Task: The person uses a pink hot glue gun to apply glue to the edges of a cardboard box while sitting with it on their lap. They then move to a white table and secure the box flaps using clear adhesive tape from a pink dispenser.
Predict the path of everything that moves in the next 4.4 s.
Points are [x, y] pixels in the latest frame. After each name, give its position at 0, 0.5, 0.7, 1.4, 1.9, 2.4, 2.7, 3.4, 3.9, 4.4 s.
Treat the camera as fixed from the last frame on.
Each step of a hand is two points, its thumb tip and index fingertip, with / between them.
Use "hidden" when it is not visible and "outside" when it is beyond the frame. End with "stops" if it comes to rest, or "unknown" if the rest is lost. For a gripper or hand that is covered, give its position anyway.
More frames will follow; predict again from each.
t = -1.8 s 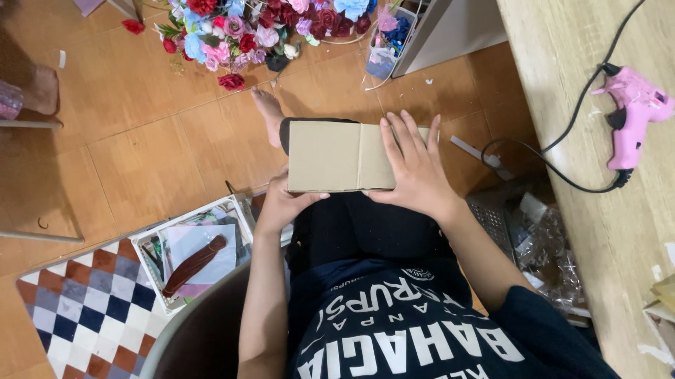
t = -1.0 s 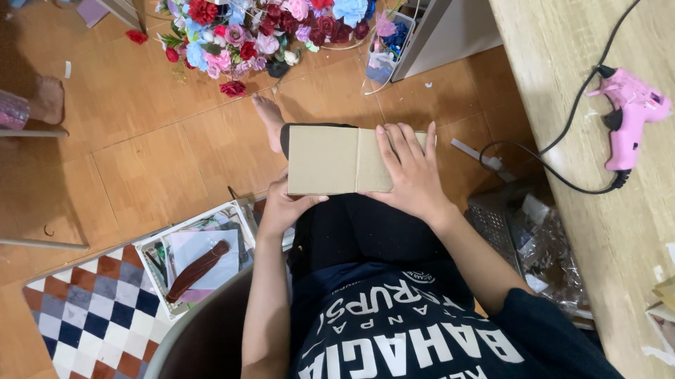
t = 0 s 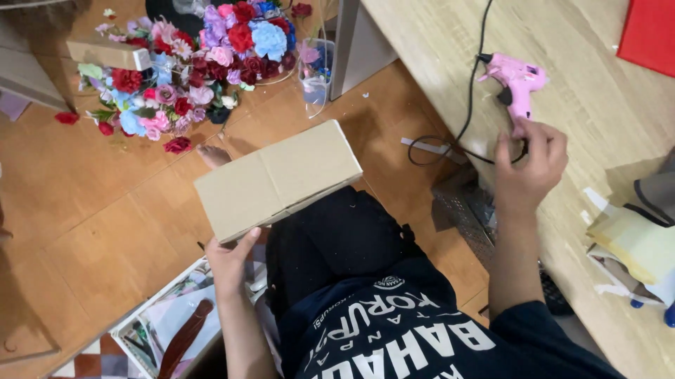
brown cardboard box: [278, 181] [293, 175] [286, 171] [195, 23] outside outside outside outside outside outside
pink hot glue gun: [519, 86] [521, 83] [528, 55] outside hidden hidden hidden hidden hidden hidden
left hand: [257, 230]/[246, 221] [278, 229]/[267, 223] [272, 232]/[257, 225] [193, 104]/[161, 91] outside outside outside outside outside outside
right hand: [510, 133]/[518, 116] [510, 128]/[519, 120] [510, 100]/[529, 103] outside unknown

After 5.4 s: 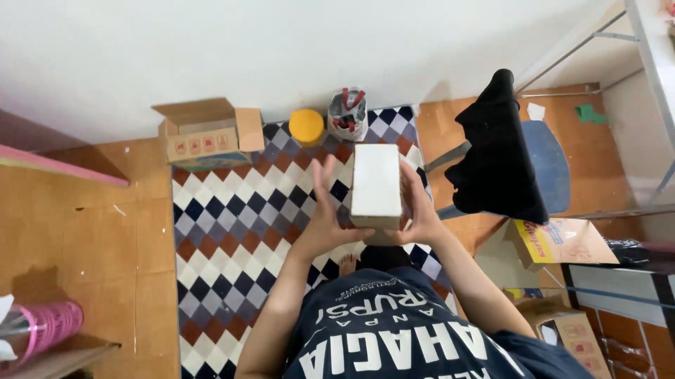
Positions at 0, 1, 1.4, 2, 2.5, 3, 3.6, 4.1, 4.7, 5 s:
brown cardboard box: [377, 186] outside [546, 6] [620, 36] [659, 44] outside outside outside outside outside
left hand: [378, 236]/[316, 161] [428, 15]/outside [507, 16]/outside [585, 15]/[656, 12] [634, 17]/outside outside outside outside outside outside
right hand: [382, 233]/[397, 155] outside [579, 47]/[572, 68] [634, 71]/[632, 96] [661, 75]/[648, 96] outside outside outside outside outside

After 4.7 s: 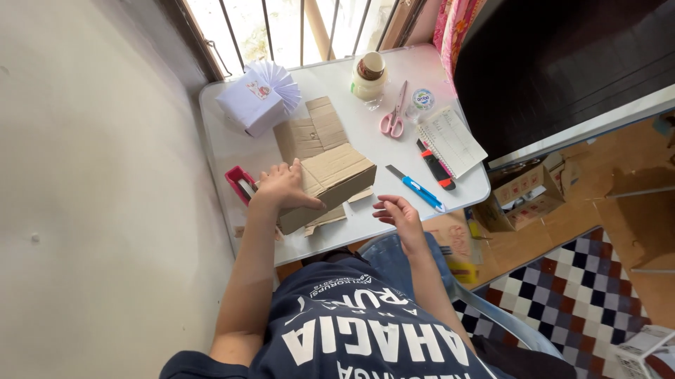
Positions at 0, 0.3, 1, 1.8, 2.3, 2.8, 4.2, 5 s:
brown cardboard box: [325, 187] [324, 191] [259, 194] [306, 324] [336, 299] [342, 257] [355, 272] [369, 279]
pink tape dispenser: [243, 186] [243, 186] [243, 186] [243, 186] [263, 187] [321, 182] [335, 215] [335, 215]
wide creased cardboard sheet: [297, 140] [297, 140] [321, 165] [337, 161] stops
long narrow cardboard strip: [328, 123] [328, 123] [345, 141] [366, 156] stops
small cardboard scrap: [287, 203] [287, 203] [287, 203] [292, 205] hidden hidden [287, 227] [287, 227]
left hand: [332, 208]/[296, 162] [330, 209]/[296, 171] [262, 225]/[258, 199] [339, 337]/[283, 351] [333, 312]/[301, 328] [335, 268]/[327, 272] [366, 296]/[329, 293] [379, 272]/[378, 258]
right hand: [386, 202]/[380, 197] [383, 204]/[377, 200] [327, 220]/[315, 199] [296, 224]/[291, 211] [284, 197]/[280, 187] [372, 203]/[372, 205] [381, 259]/[369, 229] [392, 242]/[377, 224]

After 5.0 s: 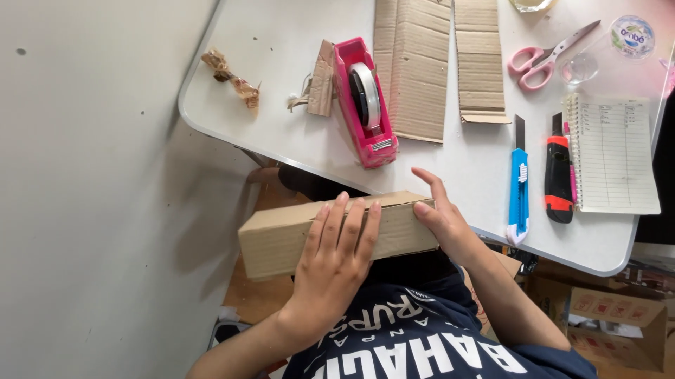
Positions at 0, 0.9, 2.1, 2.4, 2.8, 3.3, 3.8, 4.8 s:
brown cardboard box: [337, 235] [300, 242] [336, 207] [353, 206] [356, 205] [361, 200] [365, 186] [324, 221]
pink tape dispenser: [364, 101] [364, 101] [332, 100] [326, 89] [328, 86] [330, 85] [365, 72] [332, 98]
strip of clear tape: hidden hidden hidden [365, 130] [378, 144] [403, 181] [409, 154] [412, 222]
left hand: [362, 234]/[377, 204] [344, 258]/[332, 201] [365, 218]/[353, 162] [382, 214]/[365, 148] [387, 206]/[368, 144] [392, 193]/[368, 143] [395, 169]/[360, 138] [367, 231]/[359, 175]
right hand: [418, 204]/[412, 171] [372, 117]/[374, 126] [339, 125]/[351, 138] [360, 124]/[369, 138] [388, 160]/[399, 176] [428, 210]/[433, 230] [459, 235]/[474, 249] [429, 249]/[440, 263]

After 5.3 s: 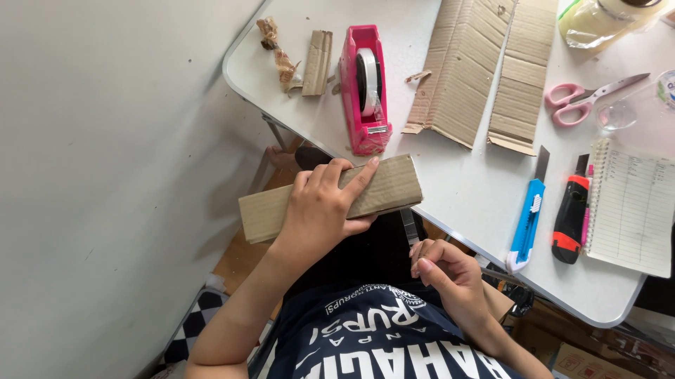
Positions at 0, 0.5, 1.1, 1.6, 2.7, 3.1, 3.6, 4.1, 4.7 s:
brown cardboard box: [331, 199] [330, 197] [330, 196] [331, 197] [330, 197] [329, 195] [331, 198] [341, 187] [344, 178]
strip of clear tape: [409, 225] [414, 225] [413, 224] [410, 226] [402, 209] [402, 202] hidden hidden [402, 145]
left hand: [370, 217]/[374, 161] [370, 216]/[375, 159] [370, 215]/[375, 158] [371, 217]/[375, 158] [369, 218]/[385, 165] [368, 217]/[384, 164] [368, 218]/[386, 166] [372, 208]/[383, 159] [236, 163]/[206, 129]
right hand: [422, 262]/[426, 278] [426, 260]/[430, 275] [425, 259]/[428, 275] [419, 256]/[424, 273] [400, 218]/[400, 228] [399, 214]/[399, 225] [395, 220]/[398, 233] [396, 203]/[418, 148] [397, 184]/[415, 134]

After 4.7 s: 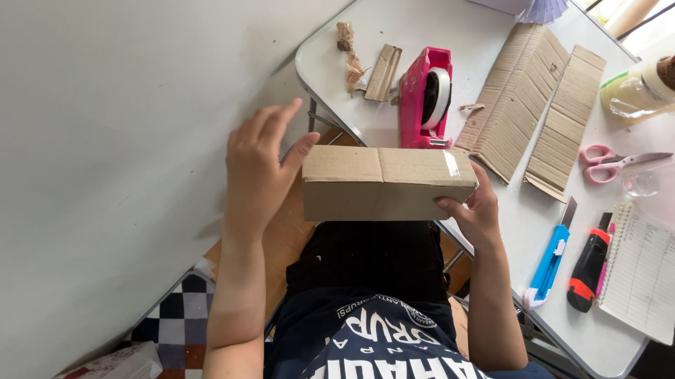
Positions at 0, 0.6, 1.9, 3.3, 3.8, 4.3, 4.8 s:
brown cardboard box: [386, 183] [389, 184] [378, 190] [362, 191] [370, 203] [350, 242] [344, 240]
pink tape dispenser: [426, 99] [426, 99] [426, 99] [429, 93] [439, 81] [439, 79] [442, 88]
strip of clear tape: [450, 164] [457, 165] [445, 176] [431, 147] [454, 143] [438, 175] [429, 187]
left hand: [319, 138]/[299, 101] [333, 118]/[332, 102] [402, 204]/[401, 141] [389, 228]/[415, 157] [405, 247]/[429, 180] [374, 251]/[410, 224] [372, 248]/[406, 225]
right hand: [438, 200]/[464, 157] [450, 187]/[461, 152] [432, 193]/[447, 165] [425, 143]/[433, 135] [444, 124]/[440, 120] [439, 125]/[441, 110] [415, 253]/[416, 212]

